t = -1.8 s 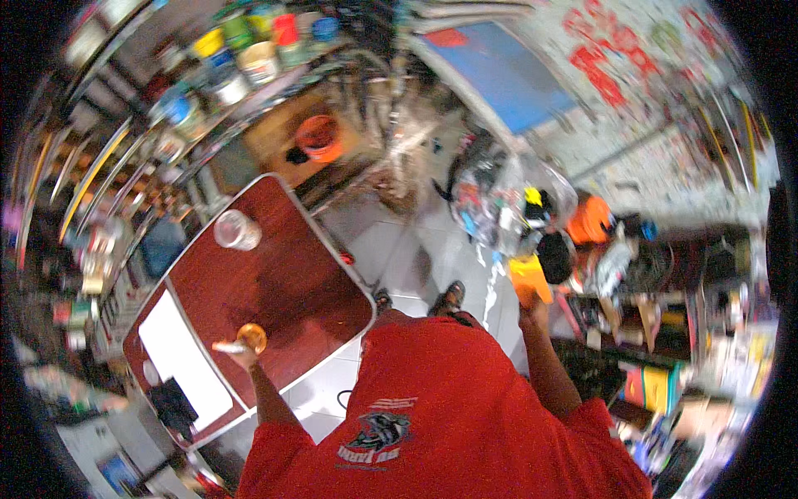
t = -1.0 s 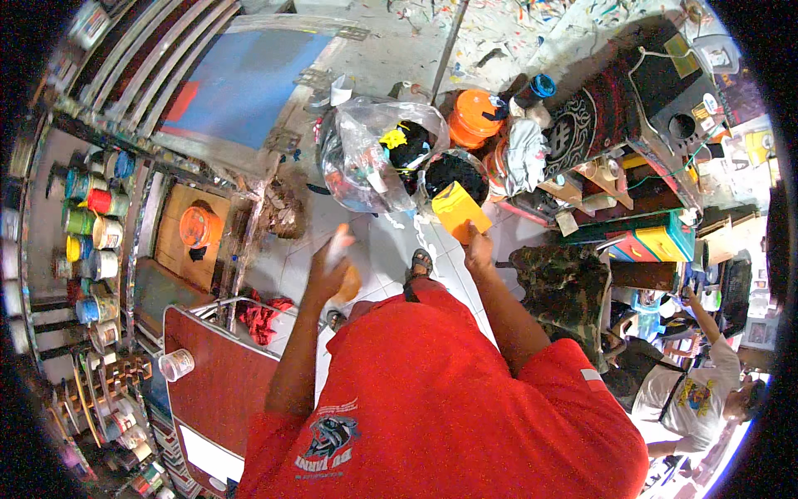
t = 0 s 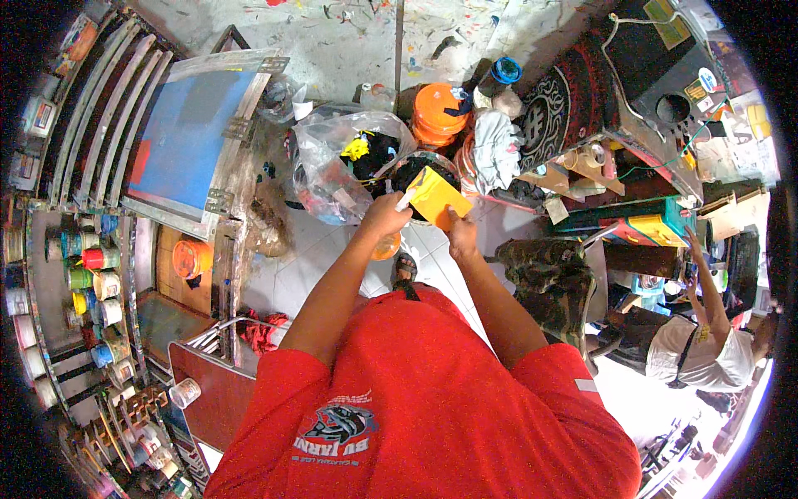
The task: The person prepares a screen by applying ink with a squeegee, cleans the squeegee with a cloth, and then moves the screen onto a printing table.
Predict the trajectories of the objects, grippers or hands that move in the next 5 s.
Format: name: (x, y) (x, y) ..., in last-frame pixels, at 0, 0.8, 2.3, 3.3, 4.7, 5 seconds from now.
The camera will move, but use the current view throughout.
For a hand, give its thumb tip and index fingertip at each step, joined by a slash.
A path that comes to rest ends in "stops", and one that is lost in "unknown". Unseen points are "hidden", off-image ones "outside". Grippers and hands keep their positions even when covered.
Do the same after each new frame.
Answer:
orange plastic squeegee: (438, 198) (443, 194) (454, 190) (453, 184) (460, 176) (451, 175)
orange spray bottle with white trigger: (389, 237) (405, 231) (397, 210) (249, 404) (251, 434) (249, 425)
left hand: (409, 208)/(404, 204) (425, 202)/(418, 197) (433, 202)/(427, 193) (241, 403)/(233, 407) (251, 423)/(257, 430) (256, 419)/(258, 425)
right hand: (450, 207)/(452, 200) (452, 203)/(450, 199) (460, 209)/(459, 208) (465, 192)/(465, 192) (468, 198)/(476, 188) (446, 187)/(456, 181)

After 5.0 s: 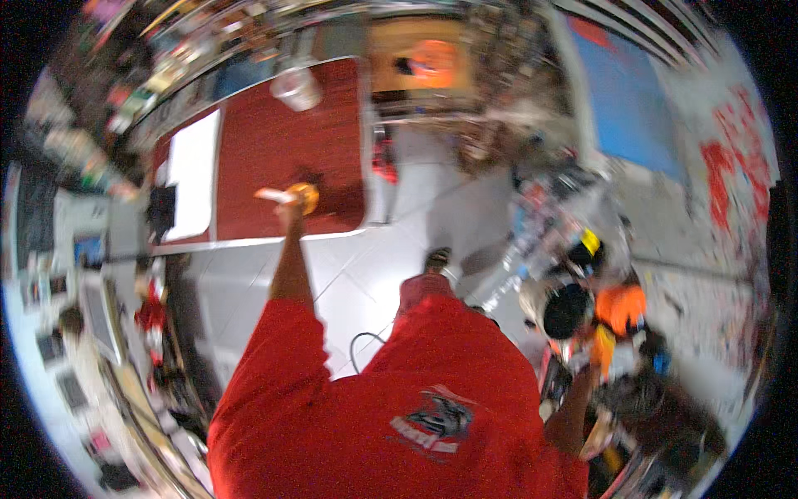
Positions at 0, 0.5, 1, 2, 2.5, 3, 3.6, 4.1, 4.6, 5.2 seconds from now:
orange plastic squeegee: (603, 348) (584, 332) (580, 329) (600, 337) (615, 361) (625, 359) (633, 353) (619, 356) (622, 359) (630, 347)
left hand: (291, 192)/(280, 195) (465, 277)/(465, 274) (575, 338)/(570, 336) (594, 340)/(593, 336) (617, 360)/(616, 354) (629, 356)/(626, 348) (635, 350)/(632, 343) (616, 357)/(614, 349) (620, 366)/(614, 363) (618, 362)/(618, 356)
right hand: (595, 347)/(597, 351) (581, 341)/(580, 340) (571, 343)/(569, 341) (611, 368)/(609, 365) (625, 358)/(628, 353) (632, 355)/(631, 352) (627, 363)/(628, 356) (614, 356)/(616, 353) (624, 355)/(620, 354) (620, 359)/(623, 357)

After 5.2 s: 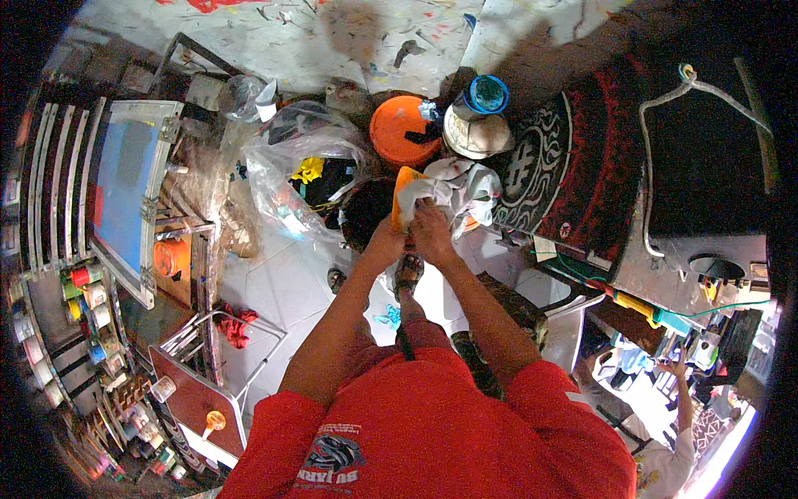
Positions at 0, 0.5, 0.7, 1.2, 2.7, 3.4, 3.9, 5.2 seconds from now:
orange plastic squeegee: (401, 193) (401, 215) (412, 205) (390, 234) (303, 319) (271, 390) (276, 375) (286, 360)
black cloth: hidden hidden hidden hidden hidden hidden (324, 170) (289, 167)
left hand: (409, 228)/(409, 217) (395, 238)/(393, 223) (396, 237)/(401, 212) (369, 261)/(377, 236) (311, 331)/(313, 321) (281, 400)/(279, 391) (284, 384)/(283, 380) (293, 372)/(292, 368)
right hand: (415, 215)/(421, 202) (452, 186)/(439, 183) (443, 195)/(428, 191) (481, 183)/(468, 178) (360, 316)/(361, 301) (368, 262)/(370, 256) (330, 186)/(334, 184) (295, 145)/(301, 143)

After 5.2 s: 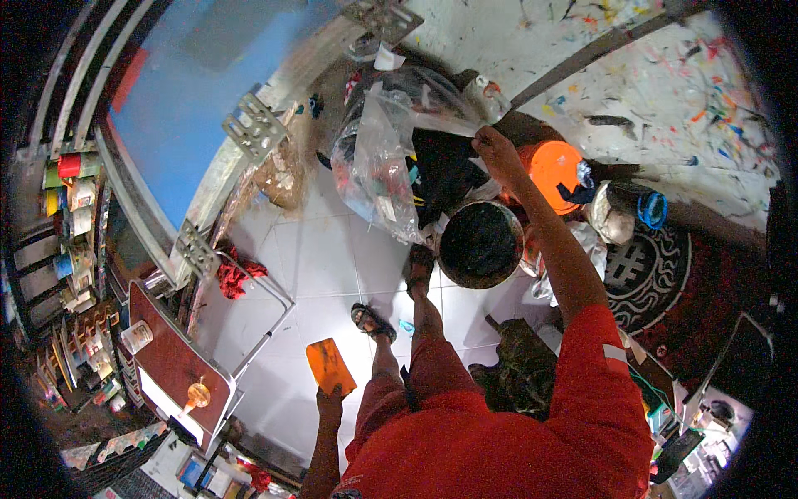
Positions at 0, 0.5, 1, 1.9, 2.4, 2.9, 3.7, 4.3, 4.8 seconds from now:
orange plastic squeegee: (330, 367) (306, 351) (263, 436) (277, 444) (290, 440) (324, 486) (327, 497) outside outside
black cloth: (451, 160) (548, 221) (430, 456) outside outside outside (339, 498) outside (233, 490)
left hand: (338, 385)/(333, 376) (314, 379)/(311, 365) (275, 454)/(272, 434) (287, 462)/(284, 439) (296, 457)/(295, 435) (348, 498)/(347, 483) outside outside outside
right hand: (476, 142)/(481, 143) (601, 277)/(593, 246) (465, 469)/(450, 455) outside outside outside outside/(323, 489) outside (227, 492)/(236, 486)

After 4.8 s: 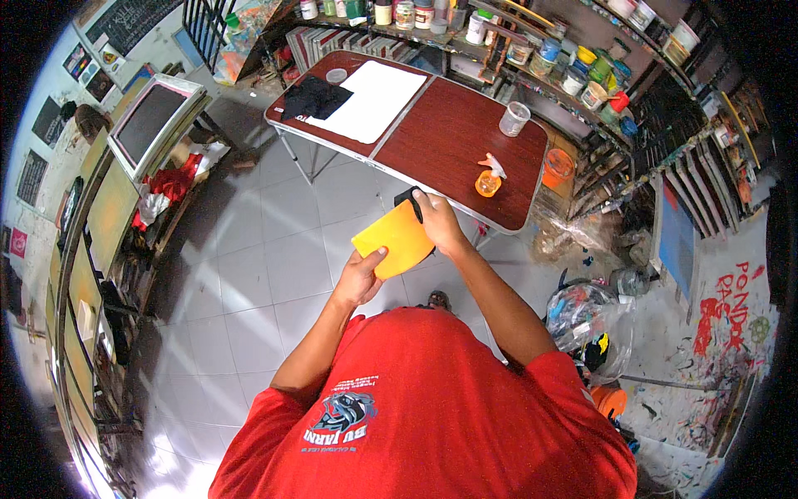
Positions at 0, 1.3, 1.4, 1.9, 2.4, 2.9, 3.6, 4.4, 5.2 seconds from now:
orange plastic squeegee: (394, 240) (386, 248) (375, 248) (384, 255) (364, 261) (372, 260) (372, 250) (359, 251) (348, 271)
black cloth: (410, 202) (404, 204) (405, 205) (393, 199) (400, 190) (381, 205) (398, 215) (397, 166) (378, 218)
left hand: (384, 248)/(391, 234) (372, 267)/(380, 250) (363, 265)/(371, 249) (331, 258)/(375, 252) (351, 253)/(388, 256) (354, 249)/(392, 250) (346, 236)/(394, 239) (332, 236)/(379, 240) (334, 249)/(374, 257)
right hand: (416, 192)/(412, 209) (418, 187)/(406, 197) (415, 191)/(402, 198) (391, 202)/(398, 202) (393, 194)/(403, 200) (399, 195)/(385, 207) (396, 222)/(391, 229) (401, 195)/(413, 188) (396, 192)/(398, 191)

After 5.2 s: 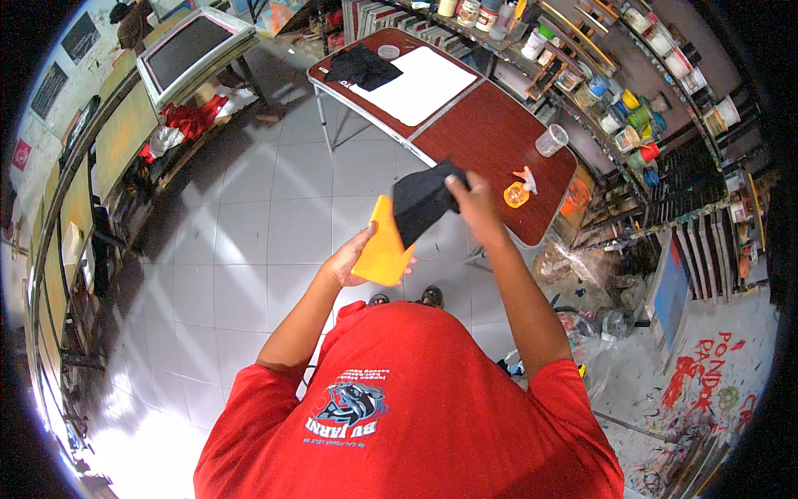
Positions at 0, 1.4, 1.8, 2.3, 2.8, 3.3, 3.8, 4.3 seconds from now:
orange plastic squeegee: (383, 246) (393, 245) (388, 224) (385, 213) (369, 220) (377, 225) (386, 226) (399, 222)
black cloth: (424, 200) (401, 194) (366, 203) (358, 209) (371, 183) (397, 181) (411, 200) (423, 211)
left hand: (375, 220)/(411, 238) (375, 221)/(415, 239) (358, 208)/(398, 217) (349, 208)/(386, 207) (341, 208)/(382, 205) (346, 206)/(393, 209) (353, 205)/(405, 211) (379, 205)/(387, 210)
right hand: (451, 179)/(450, 179) (390, 195)/(400, 204) (375, 243)/(378, 203) (360, 262)/(370, 212) (359, 238)/(385, 189) (403, 190)/(396, 180) (423, 189)/(405, 200) (425, 203)/(417, 209)

